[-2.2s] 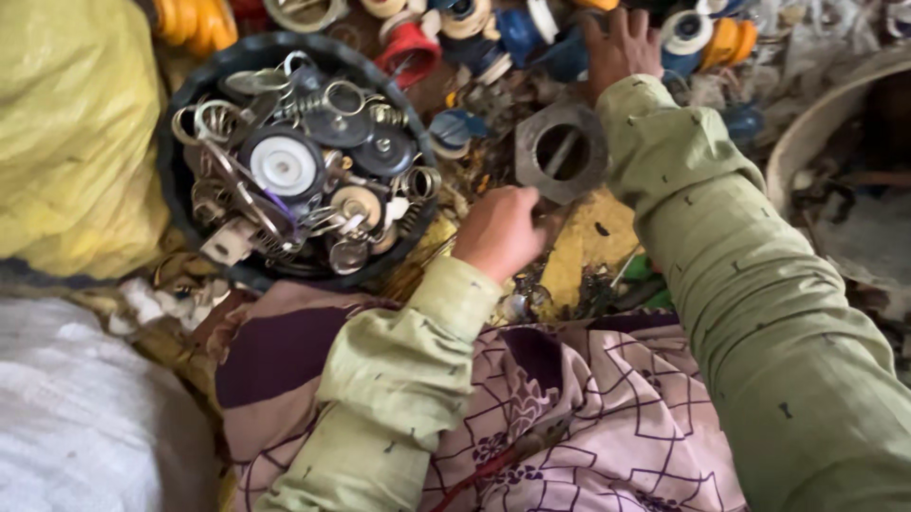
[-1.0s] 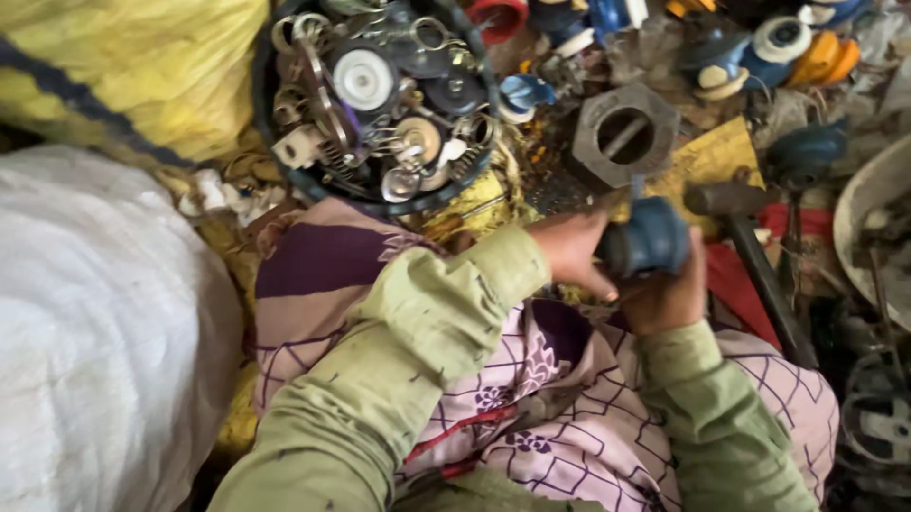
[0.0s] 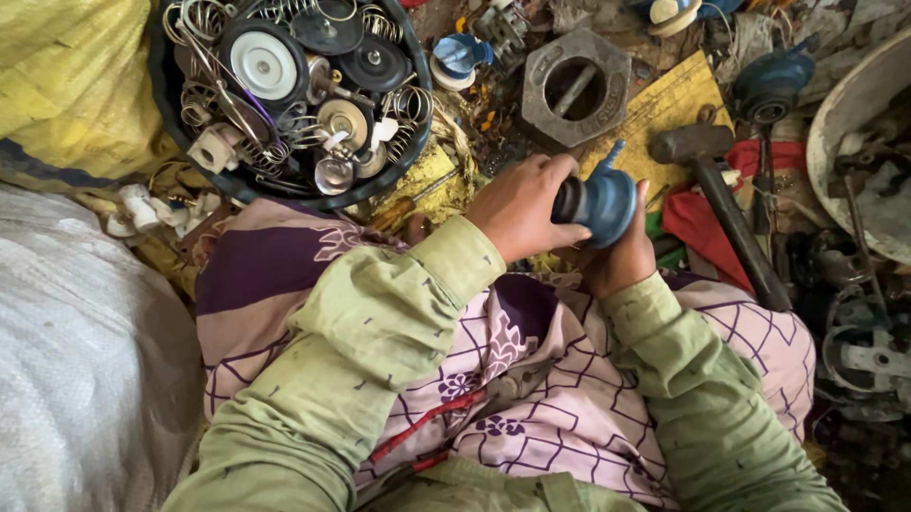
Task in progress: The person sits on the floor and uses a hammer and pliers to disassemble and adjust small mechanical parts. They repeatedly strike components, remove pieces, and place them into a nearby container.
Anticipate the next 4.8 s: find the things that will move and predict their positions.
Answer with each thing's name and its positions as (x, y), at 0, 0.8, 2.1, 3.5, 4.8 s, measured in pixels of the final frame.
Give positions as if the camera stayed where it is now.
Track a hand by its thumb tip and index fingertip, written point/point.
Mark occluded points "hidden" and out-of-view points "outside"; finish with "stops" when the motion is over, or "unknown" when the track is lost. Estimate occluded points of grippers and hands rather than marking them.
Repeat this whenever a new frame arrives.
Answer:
blue gas regulator with black knob: (598, 203) (589, 218) (603, 240) (615, 232) (536, 120)
left hand: (578, 237)/(568, 173) (556, 242)/(558, 200) (598, 297)/(605, 214) (580, 281)/(611, 199) (553, 162)/(528, 121)
right hand: (648, 191)/(584, 186) (646, 206)/(587, 195) (571, 303)/(567, 234) (664, 197)/(615, 194) (747, 181)/(783, 175)

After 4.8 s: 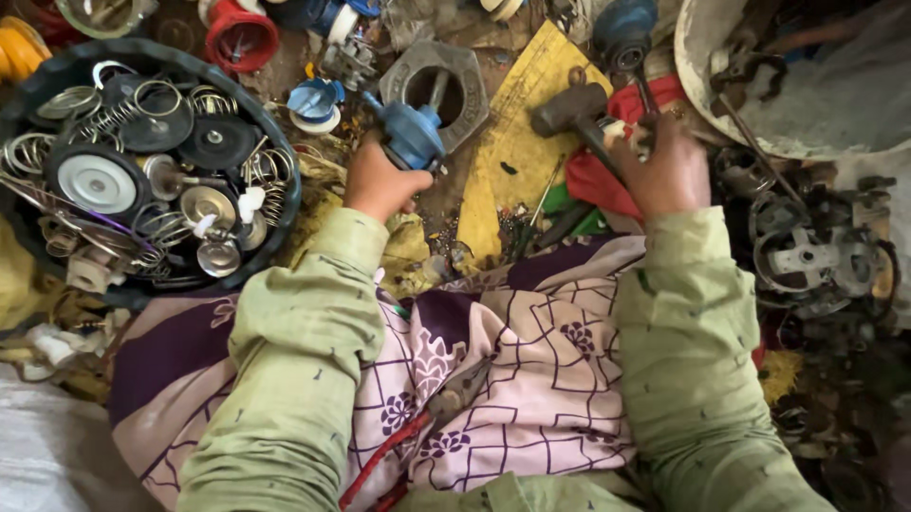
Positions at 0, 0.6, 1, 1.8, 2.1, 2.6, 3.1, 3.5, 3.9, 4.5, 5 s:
blue gas regulator with black knob: (410, 137) (419, 136) (415, 137) (412, 134) (390, 125) (413, 137) stops
hammer with dark handle: (594, 139) (593, 132) (580, 101) (644, 178) (460, 166) (505, 147) (902, 166) (470, 155) (906, 184) outside (473, 127)
left hand: (428, 176)/(395, 144) (436, 179)/(413, 157) (434, 182)/(411, 168) (432, 179)/(406, 161) (424, 174)/(411, 161) (429, 179)/(415, 164) (430, 181)/(411, 168) (432, 176)/(402, 155) (430, 182)/(399, 161) (434, 183)/(400, 156) (429, 182)/(393, 149)
right hand: (609, 137)/(642, 120) (587, 159)/(614, 143) (565, 163)/(551, 186) (530, 232)/(531, 219) (462, 199)/(489, 218) (473, 199)/(488, 213) (686, 292)/(636, 255) (478, 192)/(484, 218) (663, 201)/(609, 218) outside (495, 182)/(504, 205)

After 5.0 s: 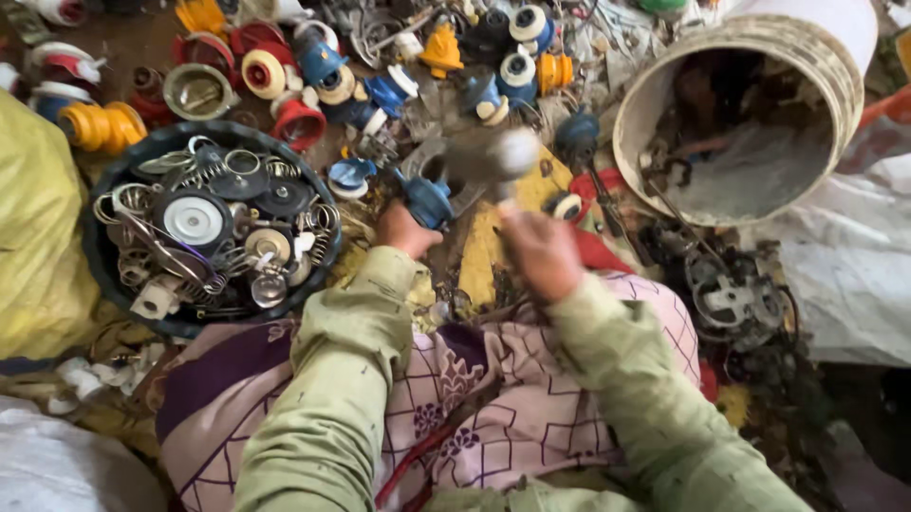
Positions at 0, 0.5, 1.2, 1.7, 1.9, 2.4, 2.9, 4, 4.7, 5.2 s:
blue gas regulator with black knob: (426, 201) (428, 200) (430, 201) (423, 207) (423, 206) (421, 203) (506, 208) (494, 214) stops
hammer with dark handle: (501, 178) (484, 186) (773, 196) (533, 216) (530, 232) (507, 243) (497, 246) stops
black rubber diaphragm disc: hidden hidden hidden hidden hidden hidden hidden (470, 227) (494, 262) (305, 163)
small pale green metal plate: hidden hidden hidden hidden hidden hidden (515, 208) (492, 213) hidden hidden
left hand: (442, 235)/(413, 211) (441, 239)/(411, 221) (444, 238)/(418, 224) (441, 238)/(413, 217) (438, 238)/(415, 221) (436, 233)/(422, 214) (524, 242)/(501, 156) (501, 237)/(499, 231) (520, 246)/(516, 237) (311, 155)/(305, 153)
right hand: (509, 221)/(513, 240) (495, 200)/(505, 223) (728, 196)/(685, 208) (527, 227)/(522, 258) (516, 227)/(522, 252) (485, 235)/(504, 235) (540, 188)/(495, 193) (536, 198)/(488, 203) (538, 201)/(504, 208) (544, 200)/(497, 198)

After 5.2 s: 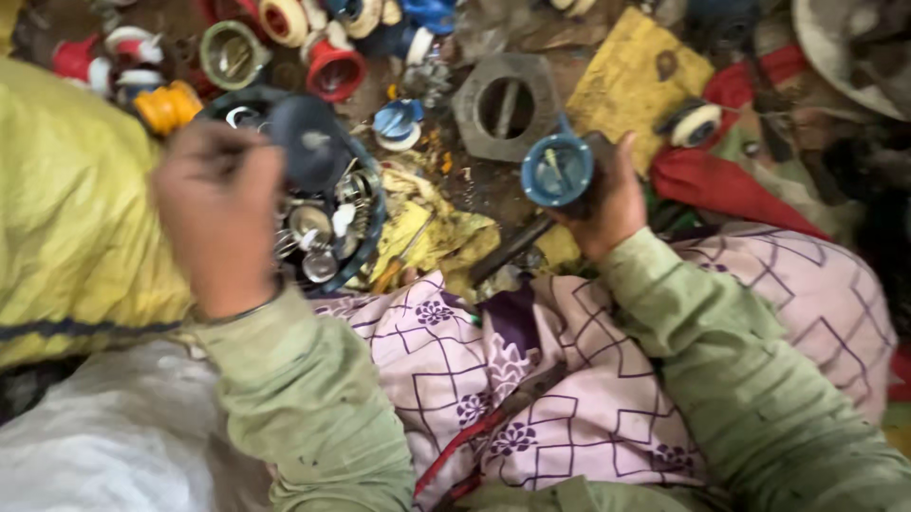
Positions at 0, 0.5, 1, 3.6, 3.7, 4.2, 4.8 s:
blue gas regulator with black knob: (559, 171) (551, 179) (556, 168) (586, 263) (585, 270) (639, 195) (731, 122)
black rubber diaphragm disc: (306, 142) (267, 211) stops
small pale green metal plate: hidden (169, 194) outside hidden hidden hidden hidden
left hand: (269, 155)/(262, 154) (200, 178)/(170, 177) (350, 29)/outside unknown
right hand: (635, 138)/(568, 137) (625, 139)/(558, 143) (628, 133)/(559, 143) (708, 244)/(604, 219) (712, 255)/(602, 229) (738, 185)/(645, 162) (822, 125)/(752, 95)

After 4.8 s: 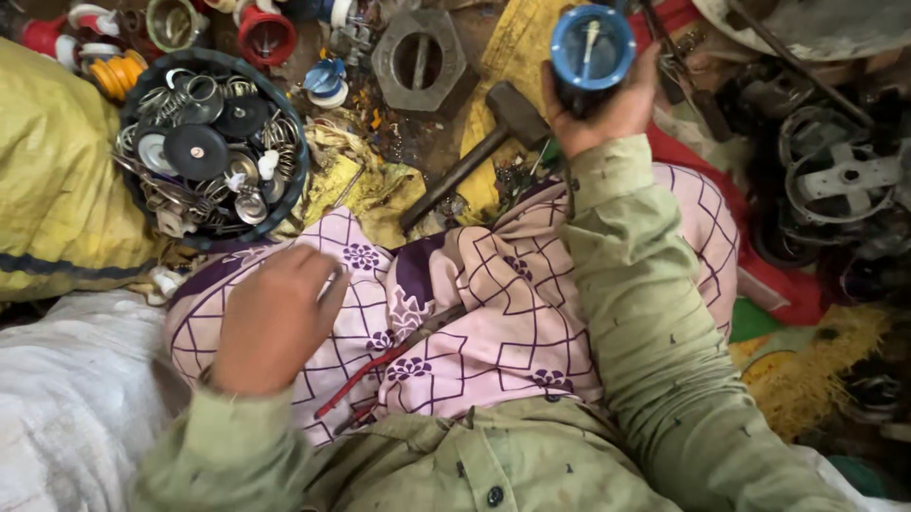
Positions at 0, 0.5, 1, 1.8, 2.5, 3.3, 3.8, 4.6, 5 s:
blue gas regulator with black knob: (592, 51) (555, 82) (577, 269) outside (384, 452) (343, 207) (350, 80) (361, 88) (345, 93)
hammer with dark handle: (487, 146) (487, 146) (487, 146) (487, 146) (487, 146) (467, 149) (452, 151) (404, 147) (447, 184)
red-handled pliers: (396, 353) (409, 342) (405, 366) (288, 457) (398, 382) (373, 252) (392, 145) stops
left hand: (349, 284)/(335, 280) (380, 387)/(363, 373) (345, 473)/(319, 466) outside outside (346, 351)/(333, 313) (366, 203)/(332, 164) (359, 204)/(330, 166) (353, 199)/(333, 173)
right hand: (663, 47)/(608, 25) (611, 68)/(568, 53) (640, 251)/(584, 217) outside (366, 464)/(380, 396) (408, 147)/(419, 125) (450, 130)/(460, 155) (464, 111)/(462, 120) (491, 159)/(506, 135)

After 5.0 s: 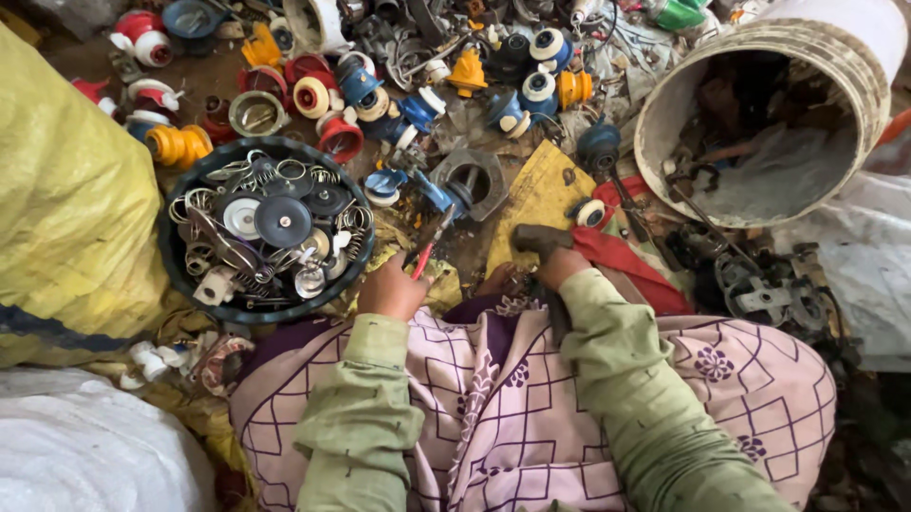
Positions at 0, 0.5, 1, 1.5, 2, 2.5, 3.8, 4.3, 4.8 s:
blue gas regulator with black knob: (444, 195) (386, 125) (406, 129) (392, 127) (408, 143) (419, 147) (370, 132) (373, 132) (376, 138)
hammer with dark handle: (548, 270) (492, 274) (492, 274) (492, 274) (492, 274) (492, 274) (492, 274) hidden hidden
red-handled pliers: (426, 250) (391, 202) (404, 204) (395, 200) (408, 213) (415, 212) (384, 196) (391, 199) (393, 202)
hexagonal iron weight: (468, 182) (463, 186) (459, 182) (462, 185) (488, 172) (507, 158) stops
left hand: (433, 280)/(409, 257) (410, 234)/(384, 219) (413, 238)/(384, 212) (408, 233)/(385, 232) (414, 244)/(383, 221) (423, 243)/(391, 219) (408, 229)/(378, 215) stops
right hand: (529, 264)/(539, 247) (443, 220)/(434, 167) (435, 211)/(437, 172) (439, 220)/(429, 169) (456, 164)/(486, 119) (487, 184)/(497, 139) (464, 186)/(459, 190) (433, 184)/(444, 150) (438, 213)/(438, 195)

